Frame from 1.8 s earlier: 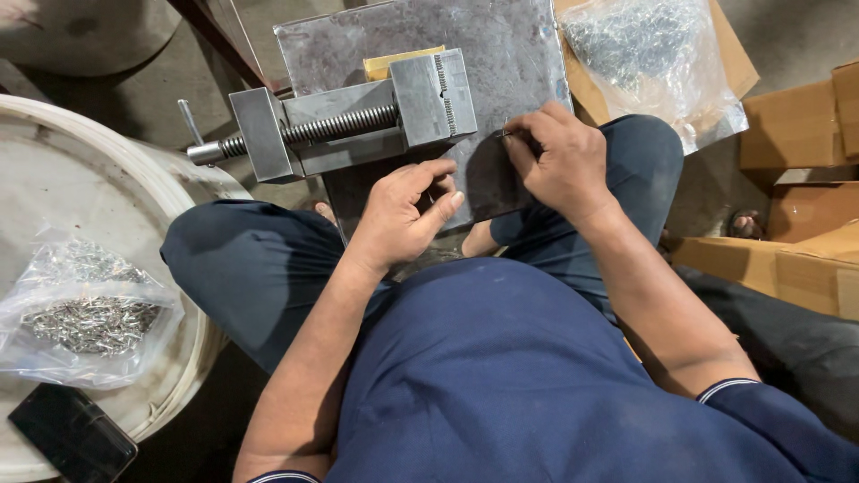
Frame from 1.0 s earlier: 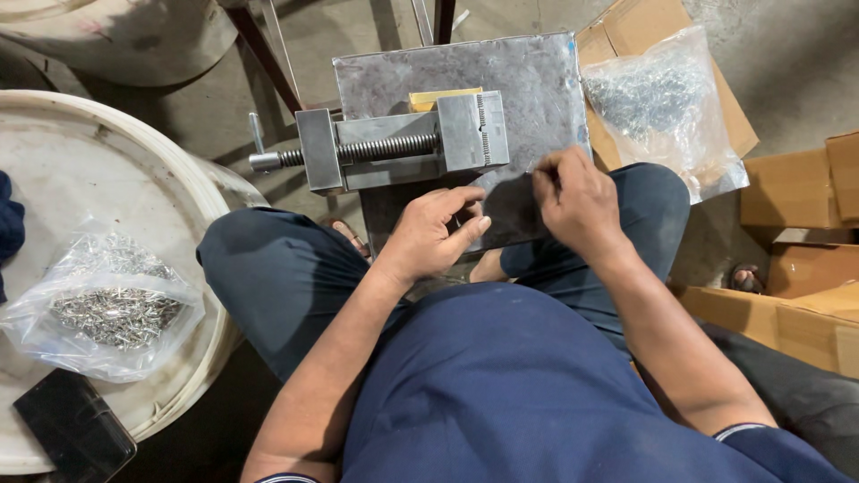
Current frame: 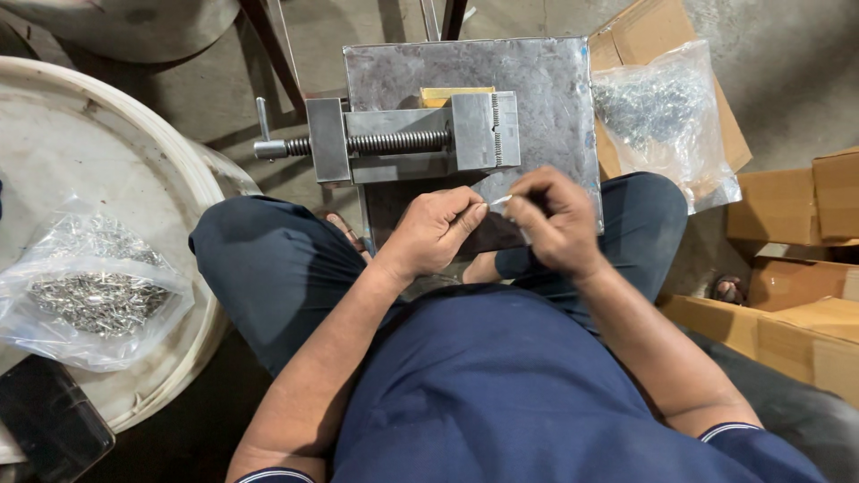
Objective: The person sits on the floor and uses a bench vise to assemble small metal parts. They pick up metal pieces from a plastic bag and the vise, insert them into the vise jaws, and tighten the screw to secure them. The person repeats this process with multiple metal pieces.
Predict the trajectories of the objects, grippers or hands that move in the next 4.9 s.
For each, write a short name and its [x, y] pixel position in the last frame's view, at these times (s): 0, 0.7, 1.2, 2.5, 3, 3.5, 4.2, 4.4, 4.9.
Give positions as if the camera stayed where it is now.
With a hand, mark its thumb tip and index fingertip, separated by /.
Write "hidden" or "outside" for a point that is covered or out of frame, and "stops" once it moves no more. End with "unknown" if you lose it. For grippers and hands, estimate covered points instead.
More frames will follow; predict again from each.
small metal pin: [498, 201] [498, 165] [496, 167] [498, 168] [505, 164] hidden hidden hidden hidden
left hand: [485, 210]/[481, 212] [492, 220]/[492, 186] [495, 223]/[490, 182] [495, 222]/[492, 178] [499, 220]/[495, 178] [432, 238]/[428, 221] [282, 206]/[276, 185] [272, 196]/[269, 175] [258, 95]/[273, 88]
right hand: [514, 199]/[516, 195] [511, 169]/[516, 163] [501, 171]/[508, 167] [499, 172]/[508, 161] [504, 168]/[521, 153] [503, 165]/[557, 102] [499, 167]/[518, 56] [498, 170]/[516, 58] [503, 175]/[517, 64]

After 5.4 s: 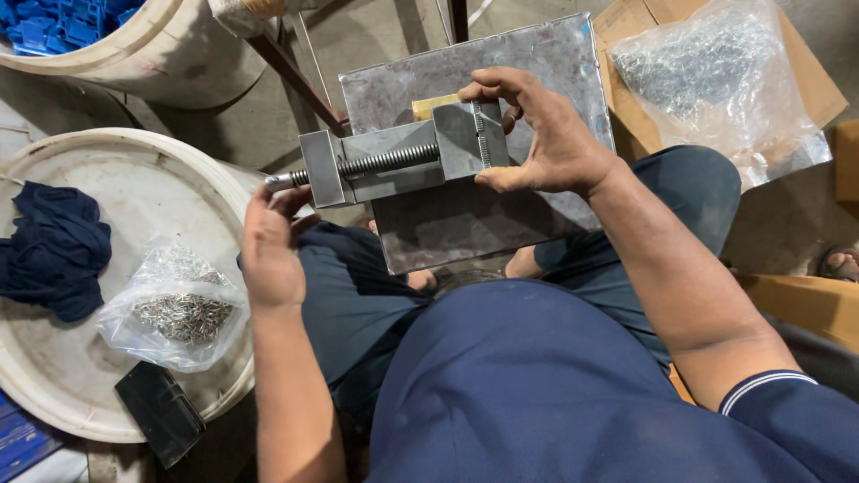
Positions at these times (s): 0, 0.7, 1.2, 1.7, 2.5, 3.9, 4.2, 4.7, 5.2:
steel bench vise: [393, 158] [395, 156] [398, 153] [405, 154] [414, 140] [400, 143] stops
brass bar: [440, 105] [440, 105] [440, 105] [440, 105] [419, 108] [504, 86] [487, 76] [484, 87] [485, 104]
left hand: [280, 212]/[286, 180] [284, 110]/[285, 116] [291, 126]/[286, 160] [287, 118]/[290, 144] [304, 119]/[297, 148] [460, 171]/[446, 104] [461, 168]/[450, 100] [454, 166]/[449, 101] [453, 164]/[450, 96]
right hand: [484, 181]/[478, 74] [484, 179]/[479, 78] [482, 194]/[498, 38] [419, 180]/[383, 89] [385, 91]/[384, 98] outside outside [495, 6]/[483, 18] [498, 37]/[493, 25]

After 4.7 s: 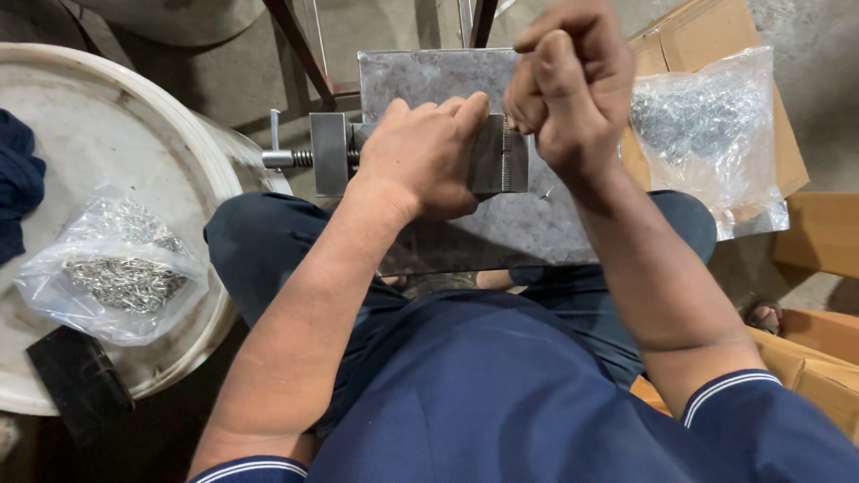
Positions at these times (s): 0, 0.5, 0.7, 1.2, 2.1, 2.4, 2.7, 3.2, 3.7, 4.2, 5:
brass bar: [515, 123] [513, 140] hidden hidden hidden hidden hidden hidden [488, 135] [488, 112] [526, 101]
left hand: [461, 191]/[469, 123] [461, 190]/[473, 119] [462, 189]/[470, 125] [460, 191]/[470, 124] [451, 193]/[459, 133] [455, 188]/[465, 123] [464, 190]/[461, 129] [464, 186]/[464, 127] [462, 199]/[467, 124] [458, 206]/[464, 124] [461, 197]/[479, 100]
right hand: [557, 52]/[536, 57] [549, 82]/[547, 69] [538, 103]/[540, 79] [558, 130]/[561, 98] [552, 168]/[553, 148] [522, 148]/[519, 139] [513, 159]/[505, 148] [519, 123]/[509, 114] [514, 91]/[505, 84] [521, 52]/[507, 54] [514, 46]/[514, 54]

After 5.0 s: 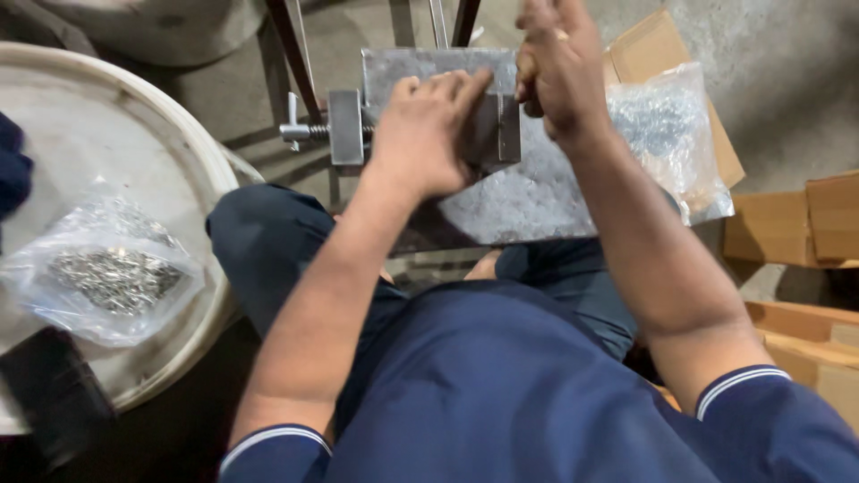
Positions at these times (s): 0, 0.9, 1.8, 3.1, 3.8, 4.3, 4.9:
steel bench vise: [413, 130] [423, 130] [407, 140] [427, 128] [439, 131] stops
brass bar: [525, 74] [474, 89] stops
bunch of metal pins: [501, 129] [501, 129] [501, 129] [501, 187] [500, 198] [503, 210] [210, 266]
right hand: [518, 21]/[514, 33] [448, 174]/[468, 56] [526, 204]/[589, 130] [501, 212]/[529, 119] [585, 195]/[620, 142] [586, 193]/[601, 152] [575, 184]/[572, 167]

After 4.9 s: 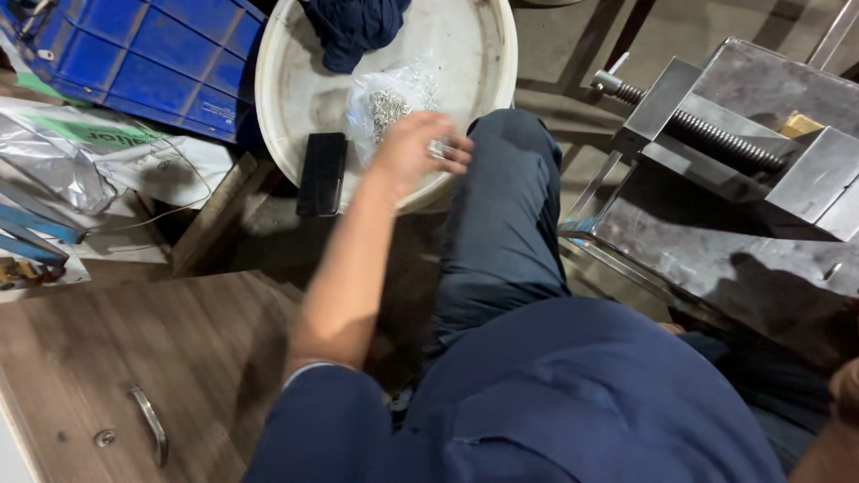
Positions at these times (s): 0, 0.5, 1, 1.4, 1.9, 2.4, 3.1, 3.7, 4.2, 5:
steel bench vise: [732, 145] [732, 145] [732, 145] [732, 145] [732, 145] [732, 145] [732, 145] [732, 145] [732, 145] [686, 145]
small metal pin: [822, 273] [822, 273] [822, 273] [822, 273] [822, 273] [822, 273] [822, 273] [748, 263] [723, 265] [804, 295]
bunch of metal pins: [438, 149] [379, 123] hidden hidden hidden hidden hidden hidden hidden hidden
left hand: [447, 121]/[457, 126] [383, 103]/[387, 99] [377, 88]/[384, 85] [432, 123]/[411, 136] [445, 76]/[440, 87] [436, 140]/[431, 140] [717, 273]/[705, 263] [693, 270]/[710, 245] [710, 272]/[693, 267] [580, 48]/[594, 66]
right hand: [844, 322]/[858, 301] [855, 309]/[842, 295] [851, 318]/[849, 305] [855, 317]/outside outside/[854, 293] outside [792, 288]/[810, 286] [743, 285]/[751, 283] [737, 280]/[744, 279] [822, 308]/[814, 306]

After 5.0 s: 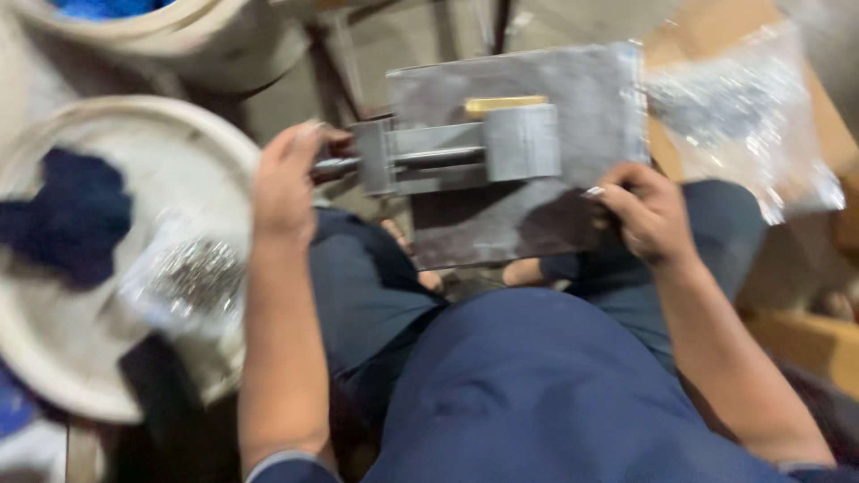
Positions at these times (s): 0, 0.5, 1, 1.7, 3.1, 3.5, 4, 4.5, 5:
steel bench vise: [443, 154] [436, 157] [429, 156] [436, 154] [434, 154] [418, 157] [397, 156] stops
small metal pin: [592, 192] [578, 196] [577, 196] [576, 179] hidden hidden hidden hidden hidden
large clear bag of metal parts: [735, 118] [735, 118] [735, 118] [735, 118] [735, 118] [735, 118] [735, 118] [748, 130] [753, 115]
left hand: [312, 133]/[335, 136] [328, 198]/[318, 193] [322, 176]/[311, 154] [299, 172]/[303, 144] [323, 177]/[307, 142] [305, 175]/[294, 143] [335, 268]/[299, 245] [345, 266]/[294, 250] [348, 275]/[302, 257]
right hand: [608, 191]/[603, 193] [590, 194]/[585, 197] [587, 194]/[583, 196] [589, 175]/[587, 177] [525, 190]/[526, 90] [507, 190]/[520, 95] [749, 195]/[758, 182] [713, 172]/[720, 144] [689, 105]/[681, 67]

